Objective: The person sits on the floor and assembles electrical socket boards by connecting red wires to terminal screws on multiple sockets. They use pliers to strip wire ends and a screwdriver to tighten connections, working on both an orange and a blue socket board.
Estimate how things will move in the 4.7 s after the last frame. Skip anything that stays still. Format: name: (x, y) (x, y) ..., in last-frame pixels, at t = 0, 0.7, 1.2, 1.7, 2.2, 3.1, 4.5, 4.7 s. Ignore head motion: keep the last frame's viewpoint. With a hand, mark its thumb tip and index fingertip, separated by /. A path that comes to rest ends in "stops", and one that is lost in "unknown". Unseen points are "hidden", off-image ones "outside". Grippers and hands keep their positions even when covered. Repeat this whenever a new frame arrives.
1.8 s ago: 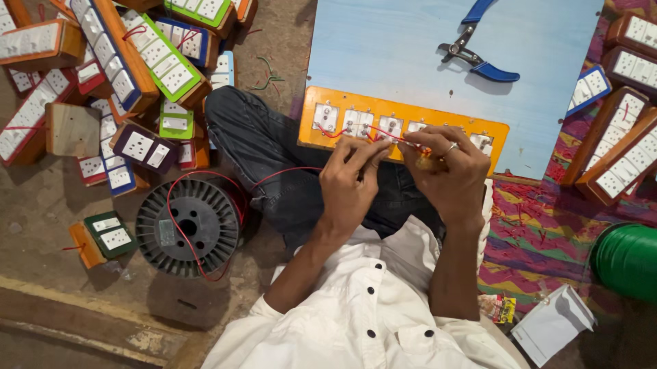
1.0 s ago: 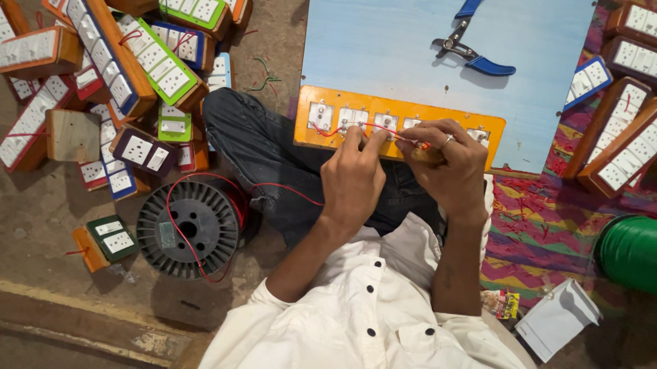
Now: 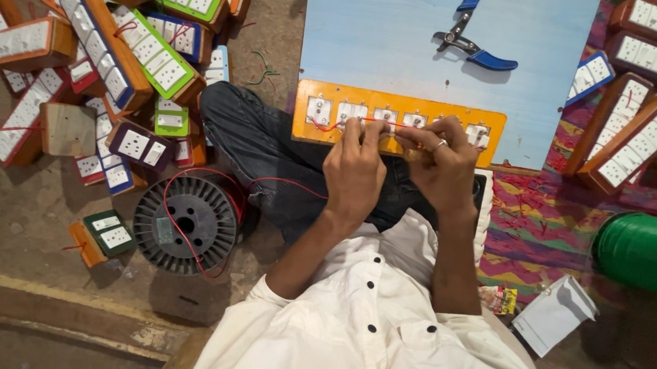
yellow-handled screwdriver: (417, 152) (415, 152) (431, 135) (408, 134) (397, 135) (407, 133) (443, 142) (467, 93)
left hand: (374, 148)/(382, 125) (380, 139)/(384, 127) (394, 138)/(384, 123) (394, 137)/(388, 123) (390, 140)/(386, 123) (378, 144)/(391, 116) (382, 146)/(390, 127) (384, 145)/(392, 129)
right hand: (402, 140)/(405, 128) (397, 133)/(403, 125) (450, 132)/(479, 110) (425, 137)/(437, 125) (416, 136)/(416, 131) (411, 143)/(395, 129) (424, 146)/(454, 130) (462, 97)/(499, 88)

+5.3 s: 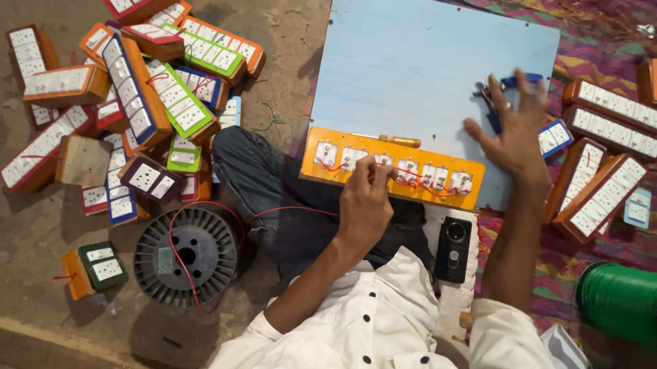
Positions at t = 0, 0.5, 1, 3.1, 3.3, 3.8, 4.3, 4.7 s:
blue-handled wire stripper pliers: (495, 96) (515, 106) (370, 225) (565, 246) (432, 228) (391, 246) (399, 210) (410, 210)
long red wire: (298, 207) (300, 209) (254, 213) (367, 234) (376, 234) (309, 202) (336, 197) (309, 192)
left hand: (385, 184)/(390, 171) (398, 188)/(401, 174) (324, 180)/(317, 170) unknown
right hand: (463, 127)/(488, 83) (494, 121)/(522, 93) (381, 222)/(363, 218) (545, 240)/(567, 238) (418, 223)/(442, 215) (373, 261)/(374, 241) (386, 209)/(409, 191) (402, 210)/(419, 188)

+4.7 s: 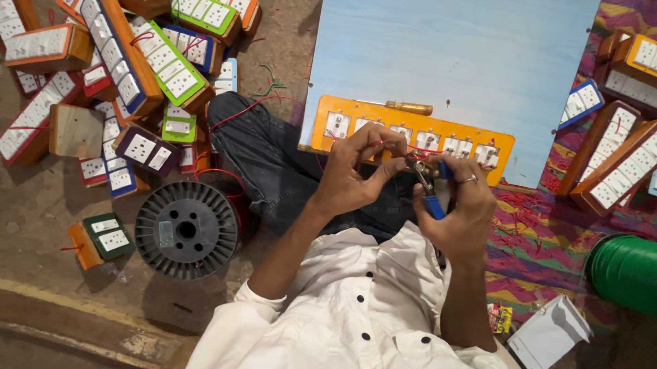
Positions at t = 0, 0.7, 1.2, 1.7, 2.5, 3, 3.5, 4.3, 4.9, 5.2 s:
blue-handled wire stripper pliers: (430, 184) (440, 181) (461, 48) stops
yellow-handled screwdriver: (402, 107) (402, 107) (402, 107) (417, 97) (370, 140) (475, 134) (390, 174) (380, 166) stops
long red wire: (320, 164) (322, 171) (320, 167) (329, 197) (329, 202) (262, 103) (311, 167) (319, 144) (322, 146) (325, 144)
left hand: (406, 161)/(387, 152) (422, 163)/(385, 159) (363, 142)/(342, 134) (353, 138)/(338, 128) (352, 148)/(332, 138) (362, 125)/(334, 128) (294, 133)/(313, 140) (329, 139)/(323, 131) (334, 143)/(328, 135) (332, 147)/(334, 133)
right hand: (419, 184)/(439, 160) (428, 184)/(430, 179) (428, 107)/(441, 83) (421, 94)/(437, 76) (343, 160)/(344, 137) (461, 141)/(458, 115) (365, 153)/(369, 146) (358, 145)/(362, 138) (359, 142)/(365, 134) (359, 141)/(366, 134)

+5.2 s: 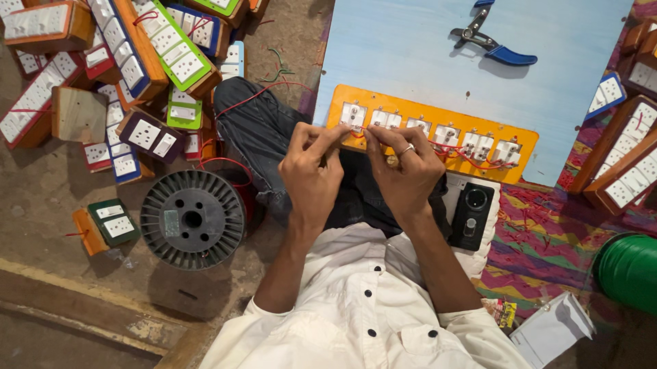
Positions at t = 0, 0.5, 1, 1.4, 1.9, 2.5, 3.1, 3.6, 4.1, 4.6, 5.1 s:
yellow-handled screwdriver: (392, 160) (389, 159) (394, 157) (419, 118) (380, 126) hidden hidden hidden (363, 133) (361, 139) (360, 131)
long red wire: (334, 135) (344, 133) (350, 132) (278, 87) (276, 89) (281, 86) (279, 91) (274, 89) (324, 146) (324, 149) (321, 129)
left hand: (341, 139)/(344, 124) (338, 141)/(351, 121) (343, 136)/(359, 120) (358, 130)/(358, 119) (365, 131)/(354, 119) (354, 137)/(347, 114) (353, 145)/(360, 118) (357, 142)/(358, 115) (374, 133)/(344, 125) (370, 134)/(347, 134) (357, 129)/(365, 113)
right hand: (369, 133)/(377, 126) (369, 131)/(376, 126) (365, 137)/(374, 126) (416, 112)/(429, 100) (378, 122)/(380, 119) (358, 146)/(341, 142) (353, 150)/(346, 130) (360, 146)/(343, 128) (365, 145)/(348, 125) (368, 142)/(346, 122) (348, 138)/(372, 117)

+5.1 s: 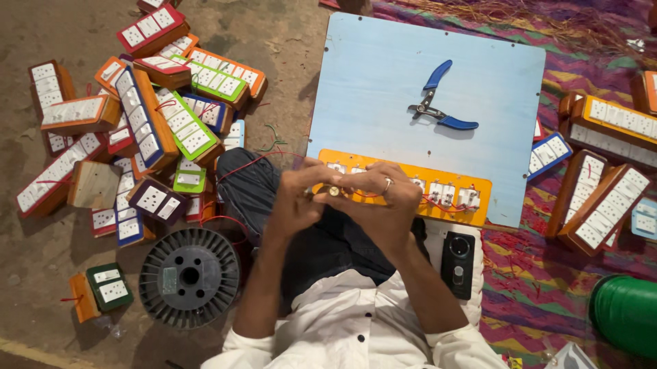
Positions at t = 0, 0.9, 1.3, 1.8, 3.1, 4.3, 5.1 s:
yellow-handled screwdriver: (334, 191) (360, 207) (373, 215) (365, 210) (337, 226) (403, 289) (549, 198)
long red wire: (306, 193) (297, 218) (262, 169) (250, 175) (299, 216) (412, 245) (457, 153)
left hand: (335, 192)/(340, 178) (363, 176)/(354, 191) (365, 197)/(368, 193) (368, 193)/(364, 188) (366, 193)/(361, 191) (389, 246)/(396, 228) (468, 253)/(467, 242)
right hand: (325, 197)/(342, 179) (331, 203)/(321, 185) (338, 196)/(337, 183) (336, 201)/(337, 185) (329, 207)/(332, 201) (381, 291)/(384, 289) (500, 180)/(490, 179)

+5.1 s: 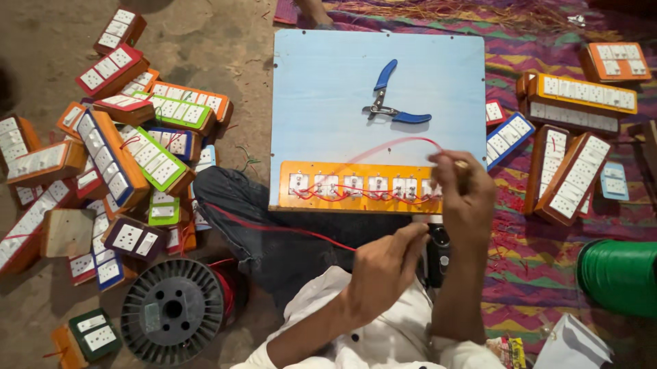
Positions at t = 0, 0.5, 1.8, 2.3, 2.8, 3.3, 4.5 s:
blue-handled wire stripper pliers: (388, 105) (388, 105) (406, 224) (410, 246) (422, 230) (428, 231) (401, 138)
yellow-handled screwdriver: (461, 165) hidden (361, 162) stops
long red wire: (395, 141) (377, 123) (415, 117) (383, 134) (347, 133) (335, 143) (337, 126)
left hand: (422, 236)/(417, 225) (399, 200)/(395, 196) (390, 203)/(390, 196) (392, 208)/(403, 207) (391, 205)/(408, 196) (393, 196)/(401, 191) (381, 186)/(374, 187)
right hand: (439, 161)/(432, 162) (381, 116)/(380, 107) (394, 226)/(395, 204) (393, 248)/(402, 249) (407, 240)/(398, 221) (405, 231)/(411, 216) (382, 148)/(398, 120)

